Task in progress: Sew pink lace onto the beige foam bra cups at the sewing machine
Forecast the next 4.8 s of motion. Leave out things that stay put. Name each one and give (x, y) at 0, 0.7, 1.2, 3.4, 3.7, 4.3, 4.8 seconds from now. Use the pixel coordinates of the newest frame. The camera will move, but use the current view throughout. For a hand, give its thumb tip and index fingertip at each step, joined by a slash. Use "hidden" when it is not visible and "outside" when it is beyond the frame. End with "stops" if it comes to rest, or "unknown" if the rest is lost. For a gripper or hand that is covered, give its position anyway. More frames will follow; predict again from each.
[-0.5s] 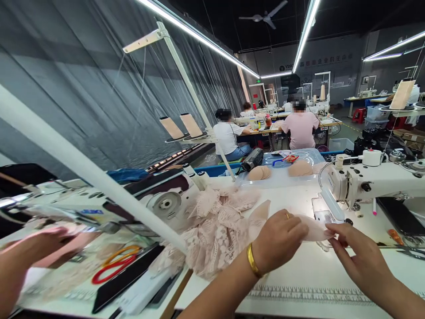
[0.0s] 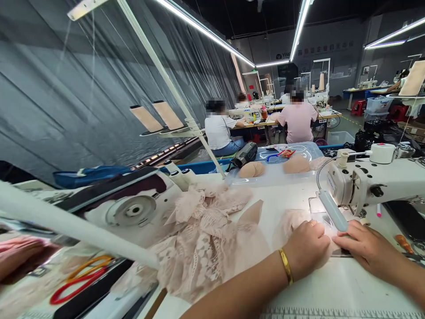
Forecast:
beige foam bra cup with pink lace: (325, 236) (325, 230) (325, 230) (327, 291) (341, 299) (336, 289) (334, 285)
left hand: (326, 243)/(321, 247) (334, 249)/(325, 248) (329, 240)/(324, 236) (323, 294)/(320, 258) (340, 307)/(328, 260) (339, 312)/(332, 259) (319, 270)/(319, 249)
right hand: (350, 241)/(334, 244) (351, 242)/(335, 240) (349, 237)/(341, 242) (349, 292)/(347, 259) (357, 281)/(357, 263) (362, 280)/(350, 249) (356, 280)/(352, 242)

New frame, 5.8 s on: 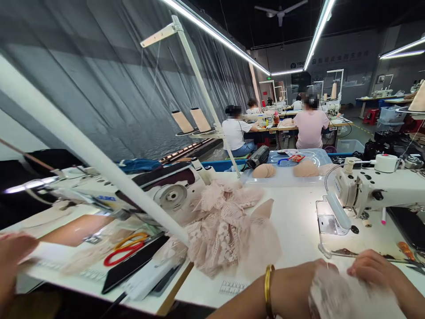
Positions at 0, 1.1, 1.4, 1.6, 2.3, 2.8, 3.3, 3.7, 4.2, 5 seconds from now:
beige foam bra cup with pink lace: (345, 294) (350, 247) (350, 247) (346, 244) (338, 240) (335, 236) (336, 235) (334, 232) (338, 234) (336, 230)
left hand: outside (343, 273)/(348, 272) (339, 272)/(345, 270) (330, 256)/(336, 259) (318, 241)/(322, 242) (318, 231)/(334, 232) (319, 235)/(334, 235) (338, 257)/(327, 235) (322, 245)/(327, 244) (321, 231)/(330, 235)
right hand: (353, 273)/(346, 270) (353, 239)/(351, 249) unknown

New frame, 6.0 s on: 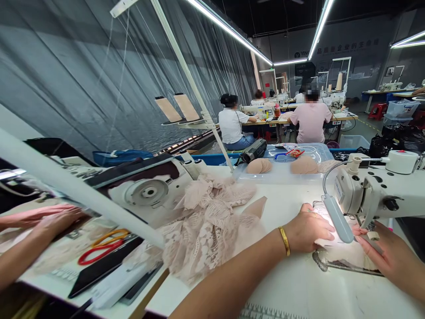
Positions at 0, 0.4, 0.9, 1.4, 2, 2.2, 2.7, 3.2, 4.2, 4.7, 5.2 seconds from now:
beige foam bra cup with pink lace: (337, 239) (336, 241) (330, 231) (325, 223) (316, 208) stops
beige foam bra cup: (256, 208) (256, 208) (256, 208) (256, 208) (256, 208) (256, 208) (256, 208) (276, 222) (321, 252) (329, 250) (330, 253)
sheer pink lace piece: (250, 231) (250, 231) (250, 231) (250, 231) (250, 231) (250, 231) (304, 292) (305, 298) (292, 241) (296, 247) (296, 247)
left hand: (323, 241)/(330, 243) (321, 238)/(328, 240) (329, 251)/(327, 249) (333, 253)/(325, 251) (332, 276)/(328, 251) (294, 283)/(284, 247) outside/(315, 283) (265, 222)/(270, 224) (311, 284)/(305, 281) (323, 259)/(315, 262) (325, 262)/(322, 261)
right hand: (360, 239)/(356, 234) (360, 241)/(356, 235) (358, 253)/(349, 248) (352, 251)/(348, 256) (356, 249)/(352, 249) unknown

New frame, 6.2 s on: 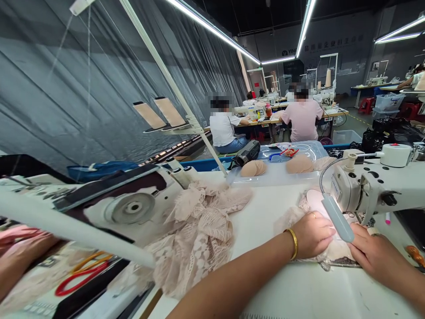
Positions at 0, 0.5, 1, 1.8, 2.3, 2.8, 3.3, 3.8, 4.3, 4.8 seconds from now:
beige foam bra cup: (331, 237) (332, 238) (332, 259) outside outside (349, 314) (341, 266) (340, 261) (334, 245) (333, 236)
sheer pink lace piece: (305, 230) (305, 230) (311, 251) (330, 318) (337, 316) (344, 313) (337, 293) (338, 290) (339, 282) (341, 273)
left hand: (332, 239)/(334, 238) (331, 235)/(329, 232) outside/(344, 313) (315, 284)/(323, 270) (325, 284)/(334, 275) outside (330, 281)/(329, 281) (329, 275)/(327, 274) (324, 255)/(320, 259) (316, 246)/(320, 254)

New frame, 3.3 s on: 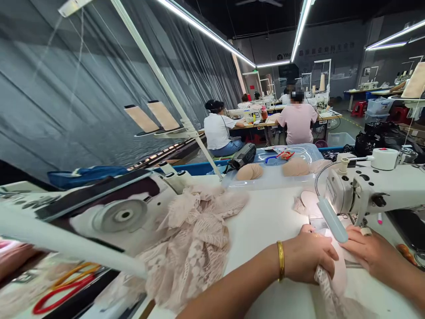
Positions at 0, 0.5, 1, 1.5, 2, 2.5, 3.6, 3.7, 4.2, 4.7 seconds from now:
beige foam bra cup: (337, 268) (336, 263) (330, 247) (329, 238) (324, 225) (322, 220) (338, 250) (337, 247) (334, 239) (333, 237)
sheer pink lace piece: (333, 294) (334, 291) (335, 283) (337, 274) (339, 259) (343, 249) (341, 247) (340, 246) (337, 241) (336, 240)
left hand: (326, 282)/(326, 283) (326, 277)/(324, 276) (320, 257)/(317, 261) (313, 249)/(316, 256) (311, 242)/(313, 247) unknown
right hand: (352, 246)/(339, 253) (350, 244)/(338, 250) (354, 244)/(333, 241) (350, 266)/(340, 270) (355, 251)/(340, 252) (356, 236)/(344, 232) (358, 243)/(337, 238) (358, 245)/(334, 238) (354, 242)/(333, 231) (355, 240)/(341, 235)

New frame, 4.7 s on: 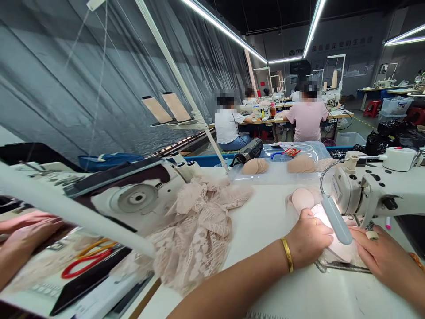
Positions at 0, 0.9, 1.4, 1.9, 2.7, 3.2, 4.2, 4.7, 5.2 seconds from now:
beige foam bra cup: (335, 237) (333, 234) (324, 224) (320, 206) (316, 205) (320, 202) hidden hidden hidden
sheer pink lace piece: (339, 241) (338, 241) (334, 240) (331, 226) (326, 232) (323, 233) hidden hidden hidden
pink lace piece: hidden hidden hidden hidden hidden hidden hidden (216, 206) (198, 198)
right hand: (359, 243)/(344, 236) (360, 247)/(349, 247) (356, 253)/(346, 257) unknown

